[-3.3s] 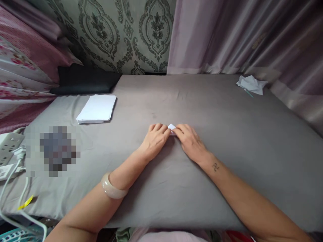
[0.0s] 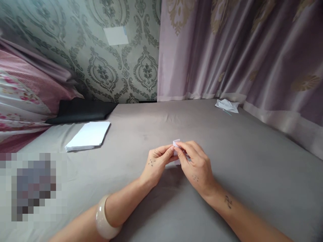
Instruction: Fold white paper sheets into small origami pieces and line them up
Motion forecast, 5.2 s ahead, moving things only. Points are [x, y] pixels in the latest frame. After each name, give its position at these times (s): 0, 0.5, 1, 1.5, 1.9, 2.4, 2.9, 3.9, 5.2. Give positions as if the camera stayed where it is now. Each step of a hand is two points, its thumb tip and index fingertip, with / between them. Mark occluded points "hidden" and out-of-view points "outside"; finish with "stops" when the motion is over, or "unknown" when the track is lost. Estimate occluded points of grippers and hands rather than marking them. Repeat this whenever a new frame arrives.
small folded white origami paper: [176, 151] [177, 151] [177, 155] [175, 158] [176, 161] [173, 165] [170, 165] [183, 170] [179, 152]
left hand: [175, 148]/[181, 145] [176, 148]/[181, 145] [177, 147]/[181, 145] [173, 144]/[176, 144] [175, 146]/[176, 149] [173, 149]/[172, 153] [172, 147]/[171, 150] [179, 152]/[178, 156] [177, 149]/[177, 148]
right hand: [179, 149]/[175, 145] [180, 145]/[174, 145] [179, 145]/[176, 151] [176, 147]/[175, 148] [176, 148]/[175, 149] [178, 152]/[172, 152] [177, 158]/[168, 152] [177, 154]/[178, 158] [177, 154]/[181, 159]

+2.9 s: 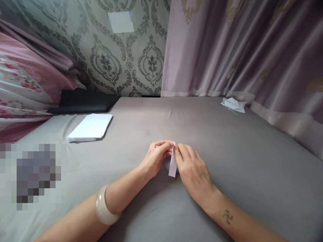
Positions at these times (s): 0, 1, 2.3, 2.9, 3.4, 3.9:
small folded white origami paper: [173, 161] [186, 167] [183, 150] [183, 147] [182, 143] [180, 144]
left hand: [177, 143]/[175, 146] [184, 149]/[181, 153] [182, 146]/[181, 145] [181, 145]/[183, 146] [181, 144]/[184, 142] [180, 143]/[182, 140]
right hand: [180, 155]/[171, 149] [181, 151]/[182, 155] [181, 151]/[185, 157] [187, 149]/[182, 141] [186, 149]/[181, 138] [184, 151]/[179, 138]

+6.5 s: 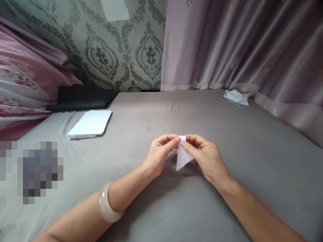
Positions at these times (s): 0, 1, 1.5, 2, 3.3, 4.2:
small folded white origami paper: [183, 153] [176, 157] [178, 156] [183, 160] [187, 152] [178, 147]
left hand: [181, 139]/[180, 142] [178, 140]/[178, 142] [180, 140]/[179, 142] [183, 142]/[182, 146] [189, 152]/[186, 147] [175, 149]/[177, 140]
right hand: [182, 141]/[181, 141] [183, 151]/[176, 142] [179, 143]/[175, 143] [181, 144]/[182, 148] [187, 141]/[187, 144] [186, 149]/[180, 153]

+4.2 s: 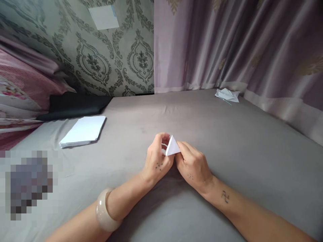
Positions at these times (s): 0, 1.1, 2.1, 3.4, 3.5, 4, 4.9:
small folded white origami paper: [173, 147] [174, 156] [180, 154] [174, 150] [173, 149] stops
left hand: [170, 149]/[171, 140] [169, 152]/[172, 147] [180, 148]/[180, 149] [173, 144]/[172, 145] [171, 144]/[171, 143] [167, 145]/[168, 147] [165, 150]/[165, 154]
right hand: [180, 148]/[175, 152] [178, 141]/[174, 145] [179, 142]/[177, 146] [176, 145]/[175, 144] [175, 144]/[175, 143] [180, 153]/[170, 153] [178, 149]/[174, 152]

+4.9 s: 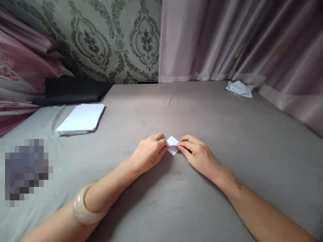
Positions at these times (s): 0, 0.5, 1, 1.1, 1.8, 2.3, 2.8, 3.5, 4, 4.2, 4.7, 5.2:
small folded white origami paper: [173, 145] [173, 145] [172, 146] [172, 145] [174, 146] [170, 145] [169, 145] [172, 147] [167, 148] [172, 138] [171, 141] [168, 143]
left hand: [167, 146]/[166, 150] [164, 143]/[164, 147] [164, 143]/[163, 148] [164, 142]/[162, 148] [164, 145]/[171, 147] [159, 146]/[165, 150] [162, 144]/[163, 144] [170, 143]/[169, 143] [175, 149]/[172, 145] [172, 144]/[169, 141] [164, 143]/[165, 146] [163, 147]/[163, 149]
right hand: [181, 146]/[176, 149] [180, 142]/[178, 147] [178, 140]/[181, 147] [178, 140]/[180, 146] [182, 141]/[183, 142] [175, 151]/[169, 144] [170, 145]/[172, 149] [171, 143]/[175, 142] [171, 150]/[171, 152] [172, 143]/[173, 142] [180, 142]/[171, 140] [176, 147]/[172, 146]

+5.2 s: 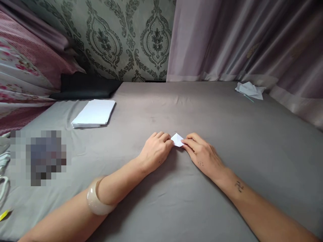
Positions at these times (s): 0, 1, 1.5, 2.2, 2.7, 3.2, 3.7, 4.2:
small folded white origami paper: [177, 140] [177, 138] [178, 138] [177, 138] [176, 138] [176, 138] [178, 135] [180, 134]
left hand: [173, 143]/[172, 146] [171, 139]/[169, 142] [171, 139]/[170, 140] [170, 146]/[170, 147] [168, 149]/[167, 151] [172, 148]/[169, 150] [180, 136]/[174, 136] [184, 132]/[178, 137]
right hand: [185, 144]/[181, 143] [183, 138]/[185, 144] [183, 138]/[186, 143] [186, 141]/[182, 139] [191, 147]/[179, 140] [177, 151]/[176, 141] [179, 150]/[179, 143] [184, 137]/[187, 135]

